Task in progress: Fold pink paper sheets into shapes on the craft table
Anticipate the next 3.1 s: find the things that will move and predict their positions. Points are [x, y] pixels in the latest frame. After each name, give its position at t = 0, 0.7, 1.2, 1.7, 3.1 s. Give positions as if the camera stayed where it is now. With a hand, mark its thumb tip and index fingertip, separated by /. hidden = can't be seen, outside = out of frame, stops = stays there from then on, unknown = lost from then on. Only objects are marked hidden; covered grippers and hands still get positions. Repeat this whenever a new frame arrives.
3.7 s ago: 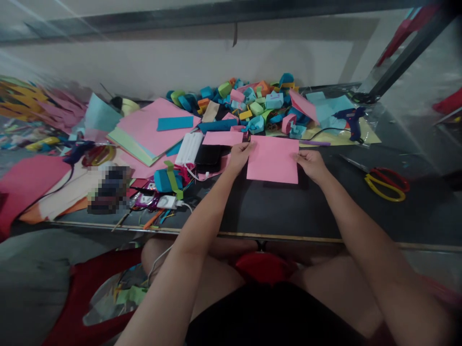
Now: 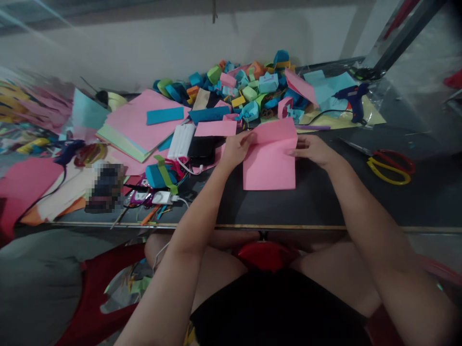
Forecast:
pink paper sheet: [270, 155] [272, 133] [273, 166] [275, 148] [274, 158]
left hand: [255, 134]/[255, 140] [241, 120]/[239, 129] [260, 133]/[256, 138] [259, 134]/[259, 131] [255, 137]/[256, 136]
right hand: [285, 152]/[285, 145] [291, 137]/[295, 134] [279, 145]/[280, 148] [296, 130]/[292, 136] [289, 142]/[291, 138]

